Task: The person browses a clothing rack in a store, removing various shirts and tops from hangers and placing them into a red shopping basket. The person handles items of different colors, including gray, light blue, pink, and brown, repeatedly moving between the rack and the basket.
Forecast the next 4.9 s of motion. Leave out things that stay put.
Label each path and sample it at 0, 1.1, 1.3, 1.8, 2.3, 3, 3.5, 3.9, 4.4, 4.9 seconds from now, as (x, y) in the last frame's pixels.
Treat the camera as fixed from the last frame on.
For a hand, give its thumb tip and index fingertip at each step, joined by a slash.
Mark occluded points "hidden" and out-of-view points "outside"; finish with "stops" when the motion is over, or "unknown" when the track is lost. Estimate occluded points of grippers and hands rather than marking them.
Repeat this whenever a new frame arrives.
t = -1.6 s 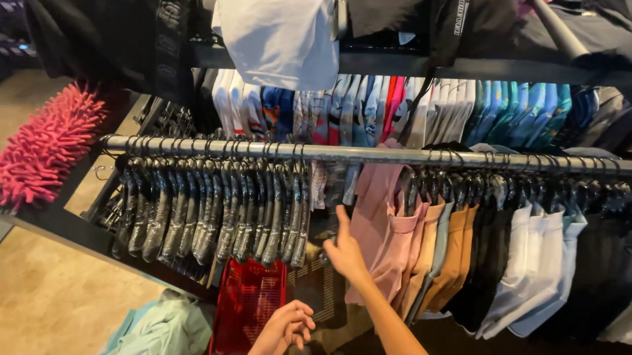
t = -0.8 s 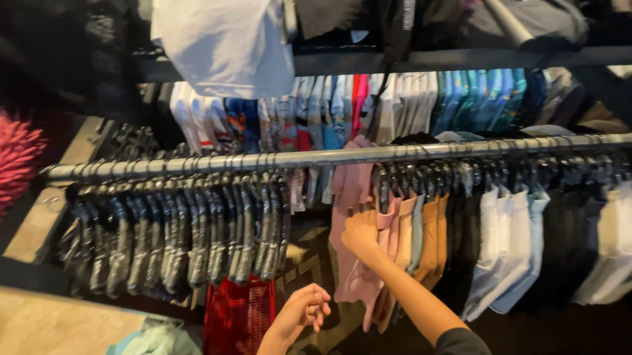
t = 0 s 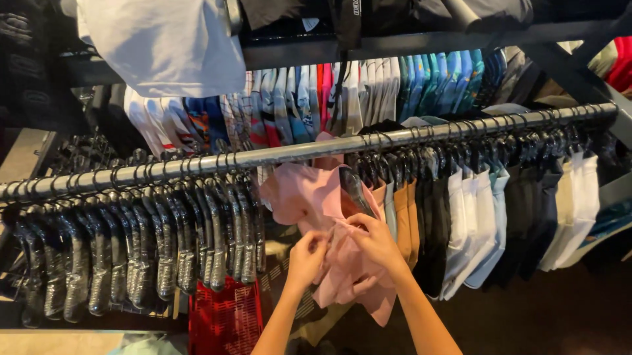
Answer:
pink collared shirt: (331, 227) (333, 226) (338, 227) (339, 234) (288, 339) outside outside outside outside outside
black plastic-wrapped hanger: (355, 192) (358, 207) (361, 208) (307, 229) stops
left hand: (326, 240)/(328, 238) (337, 241)/(337, 237) (360, 239)/(353, 242) (332, 249)/(334, 248) (288, 332)/(290, 315) outside outside outside outside outside
right hand: (349, 229)/(346, 223) (346, 273)/(345, 265) (347, 286)/(345, 280) (344, 280)/(339, 272) (293, 325)/(288, 319) outside/(183, 348) outside outside (255, 340)/(247, 327) (290, 335)/(287, 324)

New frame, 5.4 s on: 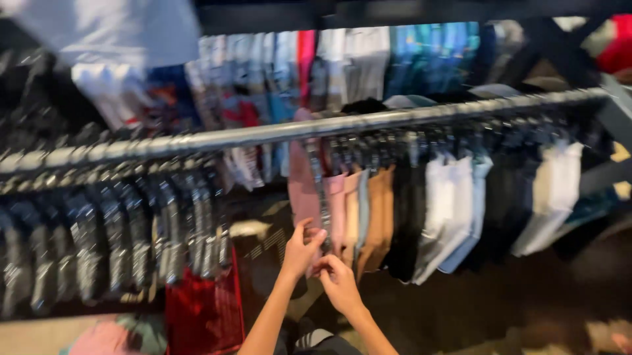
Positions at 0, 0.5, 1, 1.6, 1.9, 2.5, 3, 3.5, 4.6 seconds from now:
pink collared shirt: (316, 202) (316, 202) (320, 205) (320, 209) (317, 205) (319, 207) (317, 248) (307, 305) (209, 331)
black plastic-wrapped hanger: (320, 195) (302, 188) (229, 200) (224, 210) stops
black plastic-wrapped hanger: hidden (336, 157) (336, 157) (332, 159) (335, 172) (334, 191) (322, 192) stops
left hand: (323, 234)/(312, 220) (299, 231)/(300, 222) (236, 244)/(237, 234) (257, 258)/(284, 253) (293, 211)/(303, 208) (334, 199)/(331, 210) (310, 215)/(309, 203) (284, 314)/(287, 300) outside/(160, 352)
right hand: (321, 270)/(316, 266) (338, 241)/(334, 235) (314, 197)/(303, 170) (316, 202)/(318, 202) (317, 212)/(321, 212) (325, 261)/(325, 256) (318, 260)/(317, 258) (315, 291)/(317, 288) (221, 343)/(201, 298)

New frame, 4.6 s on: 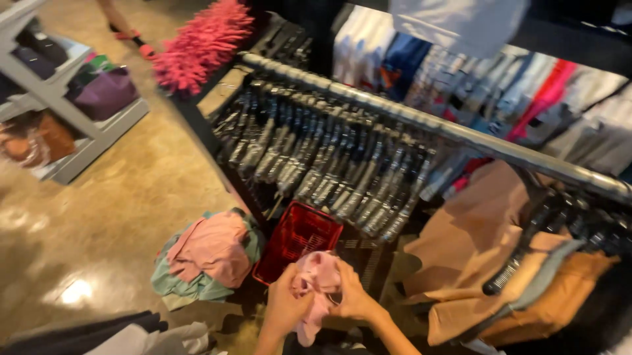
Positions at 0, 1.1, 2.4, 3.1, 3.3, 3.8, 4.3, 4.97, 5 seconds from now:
pink collared shirt: (316, 286) (239, 277) (302, 263) stops
peach collared shirt: (474, 247) (474, 247) (474, 247) (474, 247) (474, 247) (458, 261) (472, 274) (477, 275) (477, 275)
black plastic-wrapped hanger: (520, 247) (520, 247) (520, 247) (497, 249) (458, 231) (397, 213) stops
black plastic-wrapped hanger: hidden hidden hidden hidden (519, 221) (519, 221) (523, 244) (531, 247) (532, 247)
left hand: (312, 288)/(304, 276) (236, 340)/(235, 336) (297, 341)/(297, 342) (478, 281)/(474, 276) (429, 258)/(433, 259) (363, 253)/(380, 255) (439, 264)/(442, 264) (477, 259)/(478, 264) (478, 258)/(479, 264)
right hand: (329, 304)/(335, 258) (244, 249)/(231, 243) (386, 302)/(385, 299) (491, 305)/(497, 281) (492, 271)/(500, 250) (465, 240)/(470, 231) (489, 262)/(492, 264) (505, 272)/(501, 269) (506, 271)/(503, 268)

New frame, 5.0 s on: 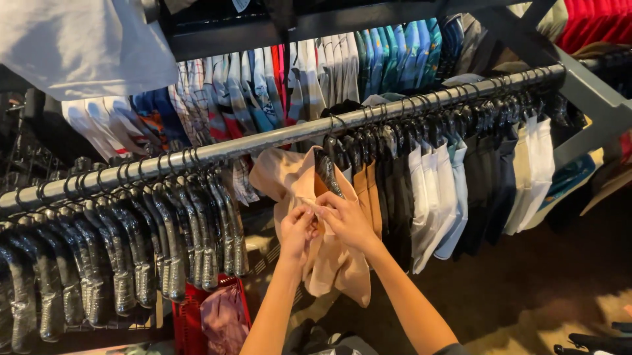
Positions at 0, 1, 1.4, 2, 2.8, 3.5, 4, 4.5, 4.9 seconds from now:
peach collared shirt: (316, 222) (320, 229) (335, 284) (315, 302) (321, 325) (290, 315) (181, 341) (223, 325) (223, 325)
black plastic-wrapped hanger: (329, 176) (345, 205) (334, 193) stops
left hand: (311, 209)/(314, 212) (332, 230)/(338, 238) (315, 260)/(313, 252) (281, 292)/(279, 287) (300, 322)/(311, 297) (242, 348)/(247, 330) outside outside (308, 295)/(309, 290)
right hand: (318, 208)/(319, 207) (325, 279)/(324, 273) (342, 271)/(342, 270) (347, 272)/(349, 269) (326, 311)/(330, 267) (277, 313)/(266, 297) (182, 299)/(183, 290) (318, 278)/(314, 277) (338, 236)/(361, 203)

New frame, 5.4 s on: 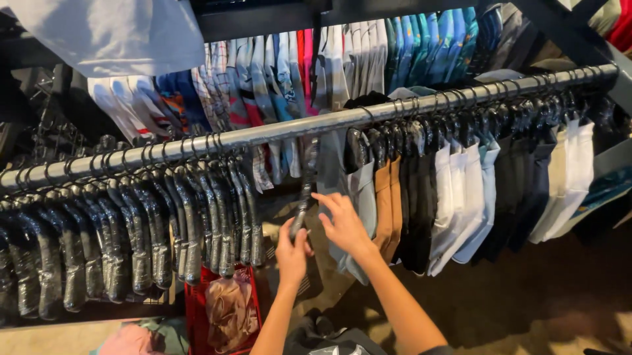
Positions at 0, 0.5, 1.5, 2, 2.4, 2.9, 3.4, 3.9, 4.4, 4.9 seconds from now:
gray-blue collared shirt: (351, 202) (342, 209) (336, 205) (315, 205) (314, 200) (315, 196) (316, 198) (317, 197) (333, 198) (339, 204)
black plastic-wrapped hanger: (304, 197) (258, 207) (245, 203) stops
black plastic-wrapped hanger: (357, 153) (357, 153) (342, 156) (336, 165) (331, 163) (333, 162) (329, 162) (333, 159) (344, 160) (343, 166)
left hand: (305, 232)/(300, 219) (273, 256)/(267, 247) (336, 337)/(332, 325) (309, 218)/(309, 217) (311, 210)/(306, 208) (309, 209)/(304, 203) (310, 212)/(303, 198) (326, 209)/(327, 196) (330, 209)/(328, 201) (333, 199)/(330, 188)
right hand: (322, 216)/(314, 194) (335, 189)/(338, 164) (326, 205)/(334, 197) (321, 215)/(320, 208) (317, 213)/(318, 208) (319, 204)/(320, 204) (317, 209)/(316, 203) (329, 206)/(331, 195) (331, 215)/(333, 207) (341, 216)/(344, 199)

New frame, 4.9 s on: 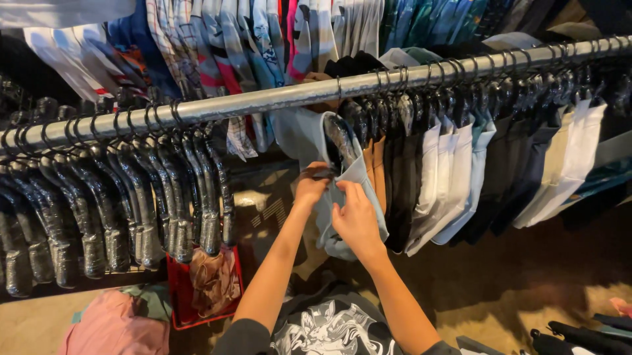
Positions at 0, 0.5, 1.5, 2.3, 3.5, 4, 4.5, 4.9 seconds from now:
gray-blue collared shirt: (334, 182) (336, 178) (313, 190) (318, 193) (341, 187) (327, 203) (297, 284) (245, 332)
black plastic-wrapped hanger: (340, 143) (342, 138) (327, 144) (333, 147) (351, 158) (332, 167) stops
left hand: (327, 178)/(324, 166) (325, 178)/(324, 166) (298, 210)/(292, 203) (309, 206)/(306, 207) (360, 215)/(359, 205) (325, 206)/(315, 215) (301, 286)/(294, 268) outside/(216, 341)
right hand: (334, 204)/(340, 186) (334, 201)/(337, 177) (306, 206)/(309, 199) (314, 207)/(314, 205) (347, 265)/(348, 259) (342, 264)/(342, 259) (289, 276)/(284, 274) (276, 300)/(247, 289)

